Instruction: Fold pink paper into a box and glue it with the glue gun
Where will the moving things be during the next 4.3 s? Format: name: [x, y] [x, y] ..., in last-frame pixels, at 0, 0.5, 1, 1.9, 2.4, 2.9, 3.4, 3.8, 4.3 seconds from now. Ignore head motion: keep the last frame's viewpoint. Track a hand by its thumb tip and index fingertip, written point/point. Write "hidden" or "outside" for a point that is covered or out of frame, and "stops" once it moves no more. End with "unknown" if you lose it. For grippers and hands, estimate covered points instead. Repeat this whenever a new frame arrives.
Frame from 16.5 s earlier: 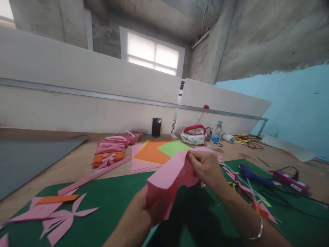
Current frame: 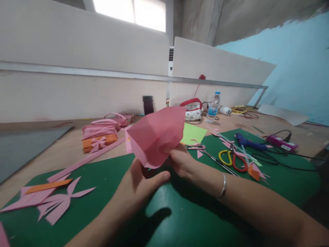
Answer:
creased pink paper sheet: [156, 136] [132, 136] [155, 145] [154, 149] [154, 145] [154, 143] [154, 142] [161, 144] [156, 146]
left hand: [167, 167]/[160, 148] [125, 156]/[123, 158] [143, 168]/[144, 163] [148, 160]/[151, 165] [151, 174]/[155, 159] [150, 168]/[160, 155] [152, 167]/[161, 156] [155, 171]/[164, 164] [157, 171]/[166, 171]
right hand: [160, 152]/[157, 143] [149, 177]/[154, 180] [155, 168]/[154, 172] [155, 174]/[150, 173] [149, 167]/[148, 171] [145, 170]/[147, 167] [141, 163]/[146, 169] [144, 170]/[146, 170] [144, 167]/[150, 170]

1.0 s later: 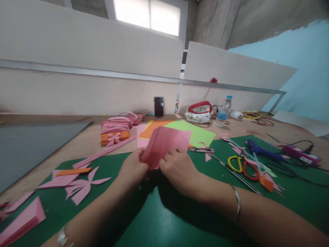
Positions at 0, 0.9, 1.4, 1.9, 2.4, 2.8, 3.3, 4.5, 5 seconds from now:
creased pink paper sheet: [166, 144] [165, 148] [166, 144] [166, 142] [166, 141] [172, 143] [168, 145] [170, 145] [149, 137]
left hand: [154, 164]/[155, 159] [159, 157]/[161, 162] [162, 171]/[166, 157] [161, 165]/[171, 154] [163, 164]/[172, 154] [166, 168]/[174, 162] [168, 168]/[175, 169] [163, 172]/[166, 164] [155, 159]/[156, 157]
right hand: [165, 165]/[163, 169] [165, 171]/[160, 170] [160, 164]/[159, 168] [157, 166]/[159, 163] [155, 159]/[158, 165] [157, 166]/[158, 166] [157, 163]/[162, 166] [169, 168]/[154, 176] [180, 135]/[178, 124]

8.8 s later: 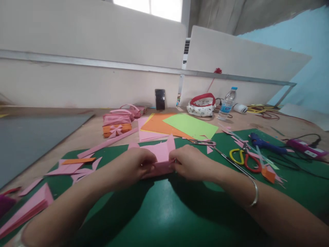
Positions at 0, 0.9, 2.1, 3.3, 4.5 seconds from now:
left hand: [154, 168]/[152, 175] [157, 168]/[148, 178] [153, 175]/[146, 179] [163, 163]/[160, 158] [160, 165]/[156, 163]
right hand: [175, 167]/[175, 171] [177, 168]/[176, 173] [173, 171]/[178, 172] [169, 171]/[174, 168] [172, 174]/[175, 171]

